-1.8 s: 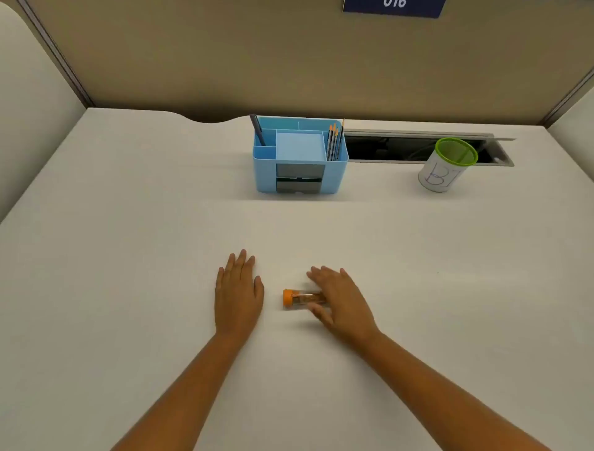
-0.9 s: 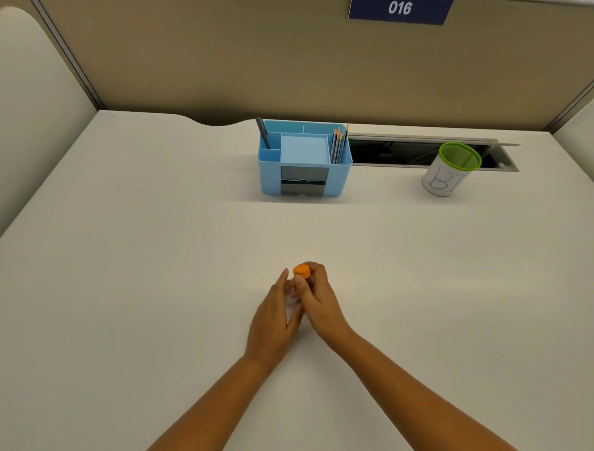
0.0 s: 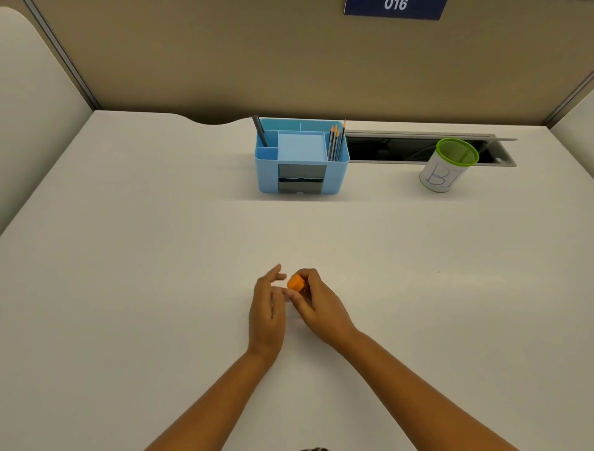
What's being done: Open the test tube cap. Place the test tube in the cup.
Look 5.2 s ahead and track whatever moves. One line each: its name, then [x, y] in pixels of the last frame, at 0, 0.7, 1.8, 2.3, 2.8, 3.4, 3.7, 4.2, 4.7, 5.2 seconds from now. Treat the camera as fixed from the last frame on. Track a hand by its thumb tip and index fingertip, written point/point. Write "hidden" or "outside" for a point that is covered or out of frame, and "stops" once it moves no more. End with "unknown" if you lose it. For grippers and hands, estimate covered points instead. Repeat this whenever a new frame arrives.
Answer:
clear test tube: [304, 292] hidden [311, 273] [316, 272] [317, 283] [355, 250] [374, 237] [440, 181] [482, 149] [479, 149]
orange cap: [296, 283] [296, 272] [294, 261] [294, 258] [276, 263] [301, 281] stops
left hand: [281, 284]/[283, 265] [304, 265]/[308, 278] [301, 248]/[309, 258] [303, 244]/[312, 254] [286, 253]/[292, 250] [308, 283]/[298, 274] [309, 285]/[300, 276] [308, 290]/[301, 277] [313, 288]/[300, 277] [314, 276]/[301, 279]
right hand: [285, 289]/[290, 280] [299, 276]/[299, 282] [298, 264]/[301, 267] [297, 265]/[300, 254] [308, 291]/[318, 275] [347, 250]/[350, 243] [373, 240]/[370, 226] [440, 183]/[447, 175] [480, 150]/[488, 149] [480, 148]/[488, 147]

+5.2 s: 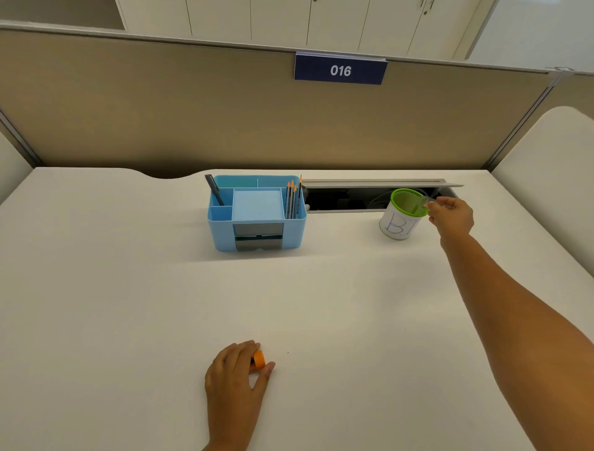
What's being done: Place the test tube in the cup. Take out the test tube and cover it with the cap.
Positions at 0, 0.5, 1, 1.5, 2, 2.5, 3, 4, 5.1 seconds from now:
clear test tube: [429, 202] [435, 198] [436, 196] [427, 198] [430, 197] [429, 198] [385, 219] [273, 334] [282, 332]
orange cap: [258, 359] [259, 359] [259, 359] [259, 358] [258, 360] [258, 360] [251, 358] [251, 312] [259, 315]
left hand: [271, 355]/[261, 352] [273, 353]/[261, 354] [273, 352]/[261, 354] [272, 352]/[261, 355] [272, 352]/[261, 359] [272, 352]/[261, 359] [268, 353]/[258, 358] [241, 309]/[251, 295] [253, 314]/[257, 299]
right hand: [430, 202]/[437, 199] [429, 199]/[448, 190] [430, 198]/[463, 178] [424, 200]/[434, 185] [429, 200]/[439, 186] [424, 199]/[438, 187] [390, 220]/[389, 219] [284, 337]/[277, 326] [279, 335]/[280, 321]

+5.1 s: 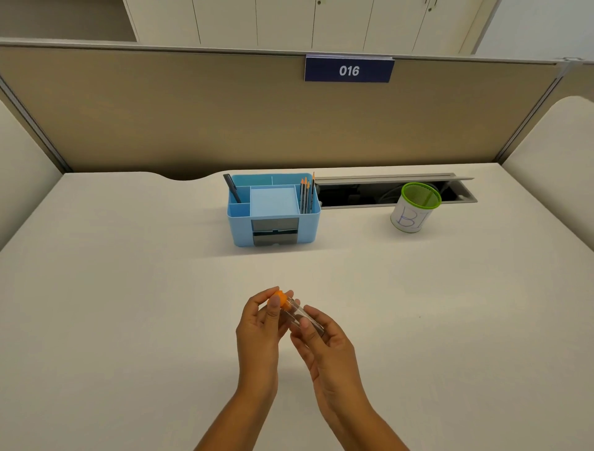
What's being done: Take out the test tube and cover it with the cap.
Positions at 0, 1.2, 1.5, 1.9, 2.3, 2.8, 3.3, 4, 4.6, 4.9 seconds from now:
clear test tube: [303, 316] [307, 319] [309, 319] [311, 319] [309, 336] [310, 333] [309, 331] [310, 321] [307, 330] [305, 311]
orange cap: [282, 299] [284, 300] [290, 300] [297, 298] [303, 307] [305, 302] [303, 300] [299, 299] [307, 303] [301, 292]
left hand: [278, 298]/[280, 285] [275, 297]/[284, 287] [284, 299]/[290, 283] [293, 299]/[301, 278] [313, 300]/[323, 292] [293, 288]/[314, 291] [309, 294]/[317, 271] [301, 296]/[313, 280] [304, 295]/[314, 284] [304, 292]/[307, 276]
right hand: [301, 318]/[301, 307] [298, 327]/[301, 303] [298, 327]/[304, 309] [323, 306]/[299, 313] [309, 319]/[294, 343] [316, 318]/[291, 337] [314, 318]/[290, 335] [321, 308]/[287, 328] [309, 320]/[293, 337] [313, 300]/[295, 317]

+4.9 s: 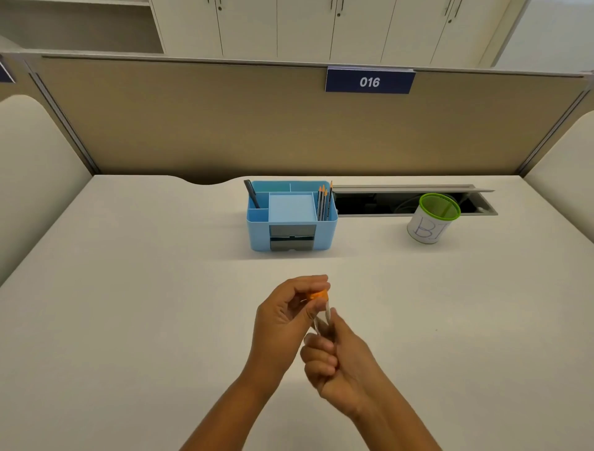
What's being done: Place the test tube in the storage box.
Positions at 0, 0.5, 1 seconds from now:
clear test tube: [322, 316] [321, 258] [301, 205]
orange cap: [319, 298] [301, 254] [284, 205]
left hand: [323, 297]/[326, 281] [303, 251]/[295, 252] [281, 215]/[273, 203]
right hand: [330, 307]/[313, 322] [338, 249]/[329, 260] [314, 203]/[314, 204]

